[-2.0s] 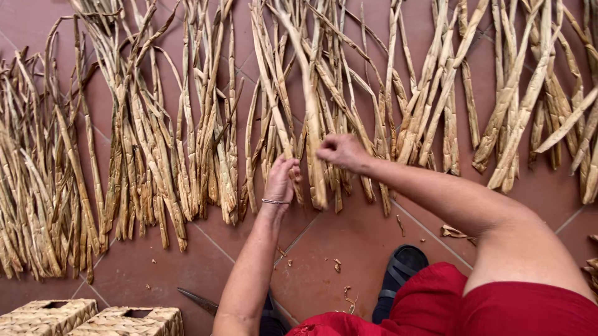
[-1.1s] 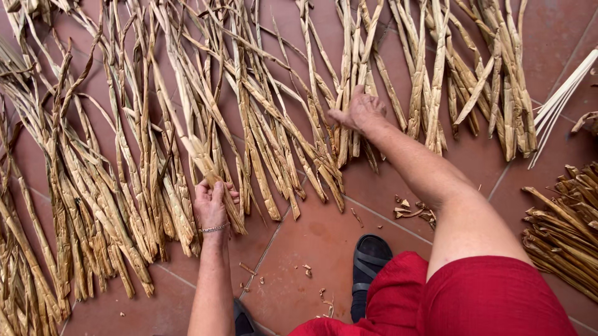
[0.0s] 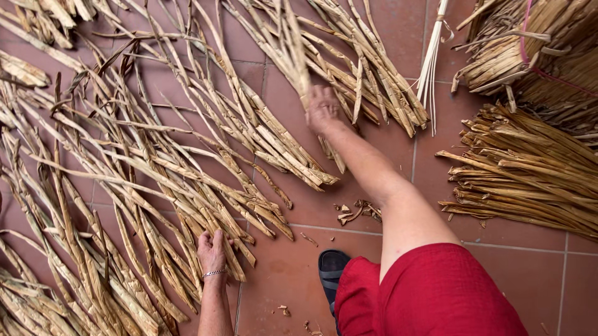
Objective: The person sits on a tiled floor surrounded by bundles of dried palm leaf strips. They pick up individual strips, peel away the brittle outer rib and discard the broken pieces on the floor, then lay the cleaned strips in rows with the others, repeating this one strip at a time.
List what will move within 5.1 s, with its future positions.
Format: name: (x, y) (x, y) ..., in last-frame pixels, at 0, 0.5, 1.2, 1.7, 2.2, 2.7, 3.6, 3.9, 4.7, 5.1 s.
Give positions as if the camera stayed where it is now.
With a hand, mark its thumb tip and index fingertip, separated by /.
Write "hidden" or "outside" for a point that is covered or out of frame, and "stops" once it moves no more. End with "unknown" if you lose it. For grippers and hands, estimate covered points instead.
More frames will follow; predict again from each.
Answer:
slender dried leaf strip: (136, 187) (138, 188) (138, 188) (134, 185) (119, 195) (129, 212) (131, 212) (105, 223) stops
wide golden leaf strip: (176, 186) (176, 186) (176, 186) (176, 186) (176, 186) (194, 190) (165, 228) (183, 203) (202, 220) (215, 209)
small bunch of tan leaf strips: (297, 70) (298, 95) stops
bunch of broad leaf strips: (374, 70) (374, 70) (318, 34) (328, 73) stops
left hand: (218, 230)/(215, 229) (218, 234)/(212, 233) (217, 238)/(213, 238) (221, 233)/(218, 233) (220, 232)/(215, 228) (229, 226)/(220, 220) (201, 234)/(204, 227) (236, 225)/(236, 218) (163, 287)/(144, 279) (163, 266)/(157, 257)
right hand: (287, 113)/(299, 72) (335, 64)/(343, 50) (346, 39)/(343, 55) (288, 79)/(271, 69) (245, 174)/(220, 167) (218, 211)/(224, 209) (236, 239)/(236, 232) (234, 230)/(239, 224) (210, 230)/(208, 229) (211, 223)/(218, 223)

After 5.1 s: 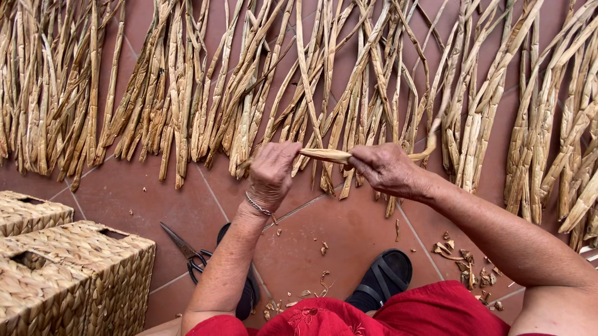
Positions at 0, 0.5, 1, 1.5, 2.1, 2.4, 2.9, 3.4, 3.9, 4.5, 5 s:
wide golden leaf strip: (378, 161) (389, 167) (394, 159) (401, 155) (415, 144) (415, 145) (385, 132) (366, 142) (367, 151) (363, 157) (364, 168)
left hand: (293, 152)/(300, 142) (310, 164)/(309, 156) (327, 179)/(322, 169) (330, 182)/(330, 180) (349, 180)/(348, 157) (346, 171)/(346, 159) (280, 155)/(288, 142) (323, 152)/(321, 127) (333, 175)/(334, 181) (334, 170)/(335, 165) (354, 182)/(358, 160)
right hand: (351, 161)/(352, 165) (352, 172)/(345, 160) (354, 165)/(355, 161) (352, 165)/(351, 158) (358, 164)/(353, 154) (354, 163)/(356, 158) (382, 151)/(378, 120) (374, 146)/(373, 140) (370, 148)/(375, 146) (365, 156)/(365, 152) (366, 167)/(365, 157)

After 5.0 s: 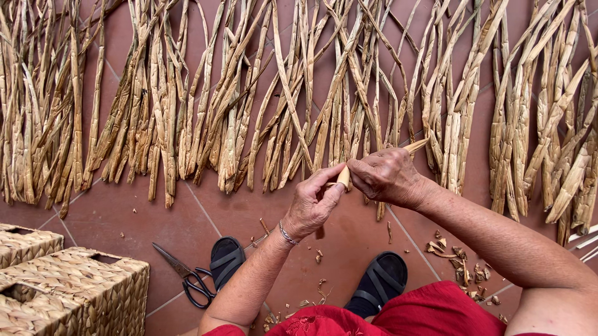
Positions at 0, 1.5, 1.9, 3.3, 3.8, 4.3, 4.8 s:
wide golden leaf strip: (348, 173) (358, 114) (361, 89) (457, 143) (468, 164) (367, 127) (367, 128)
left hand: (340, 186)/(343, 165) (334, 180)/(342, 154) (360, 94)/(372, 106) (376, 224)/(380, 240) (362, 259)/(369, 269) (343, 213)/(347, 212) (350, 220)/(352, 222)
right hand: (352, 171)/(349, 162) (369, 75)/(352, 81) (374, 59)/(354, 69) unknown

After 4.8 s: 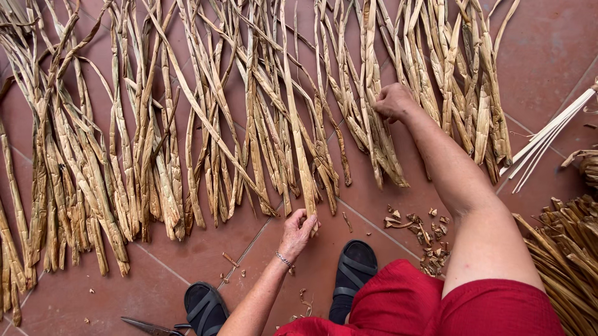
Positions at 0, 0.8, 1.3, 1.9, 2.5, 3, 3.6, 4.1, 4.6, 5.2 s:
long tapered leaf strip: hidden (321, 95) (335, 118) (346, 135) (348, 140) (344, 128) (340, 130) (335, 129) (334, 132) (304, 138)
left hand: (313, 216)/(316, 217) (303, 175)/(301, 164) (274, 195)/(270, 170) (241, 183)/(243, 176) (249, 188)/(244, 181) (267, 195)/(268, 197) (274, 198)/(274, 197) (289, 197)/(271, 174) (272, 186)/(269, 181) (196, 191)/(174, 166)
right hand: (372, 107)/(377, 107) (309, 136)/(316, 137) (303, 166)/(298, 159) (298, 165)/(301, 164) (294, 174)/(289, 169) (289, 171)/(286, 163) (288, 175)/(286, 168) (284, 176)/(283, 169) (274, 185)/(275, 176) (309, 142)/(303, 136)

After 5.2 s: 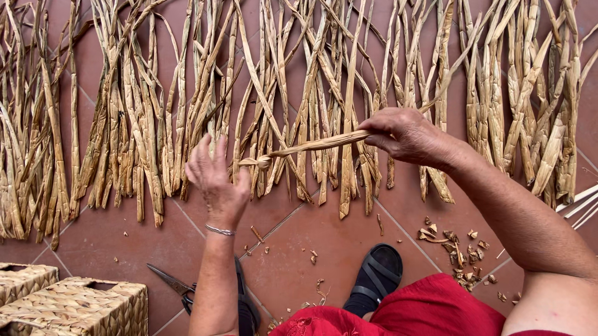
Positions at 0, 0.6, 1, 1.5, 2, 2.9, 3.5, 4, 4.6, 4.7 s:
long tapered leaf strip: (360, 135) (341, 162) (337, 161) (334, 163) (337, 168) (336, 169) (327, 151) (319, 157) (312, 173) (315, 175)
left hand: (241, 166)/(226, 137) (292, 161)/(287, 148) (294, 164)/(296, 162) (303, 172)/(297, 162) (323, 192)/(320, 184) (316, 175)/(318, 168) (278, 178)/(277, 147) (299, 159)/(295, 148) (296, 173)/(295, 168) (299, 182)/(300, 178)
right hand: (365, 140)/(359, 133) (348, 165)/(344, 160) (343, 164)/(341, 158) (339, 168)/(337, 156) (339, 171)/(340, 163) (330, 173)/(331, 162) (354, 152)/(349, 142) (344, 161)/(343, 154) (331, 177)/(329, 169) (332, 176)/(330, 170)

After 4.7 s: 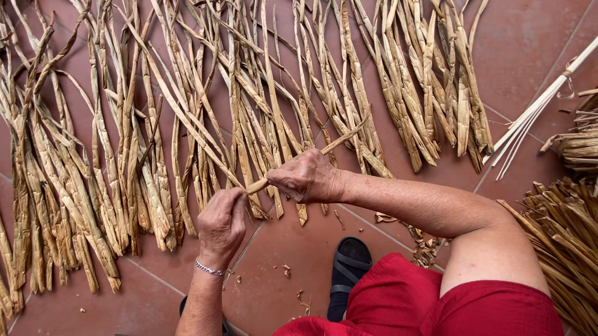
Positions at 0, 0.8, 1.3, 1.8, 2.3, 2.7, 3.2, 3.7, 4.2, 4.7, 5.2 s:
long tapered leaf strip: (259, 186) (276, 196) (278, 196) (275, 158) (334, 156) (355, 125) (322, 118) (328, 124) (331, 139) stops
crinkled tan leaf strip: hidden hidden hidden hidden hidden hidden hidden hidden (336, 122) (312, 110) (315, 108)
left hand: (245, 196)/(245, 192) (256, 210)/(258, 190) (256, 202)/(256, 194) (249, 190)/(245, 174) (298, 204)/(306, 211) (317, 223)/(323, 230) (320, 206)/(327, 204) (343, 202)/(340, 192) (328, 182)/(327, 175) (302, 171)/(310, 175) (291, 174)/(298, 174)
right hand: (275, 182)/(272, 177) (267, 194)/(270, 190) (271, 197)/(271, 193) (258, 169)/(268, 157) (333, 69)/(327, 79) (382, 20)/(371, 31) (334, 32)/(336, 38) (340, 140)/(349, 134) (337, 122)/(341, 126) (312, 121)/(311, 121) (312, 114)/(321, 118)

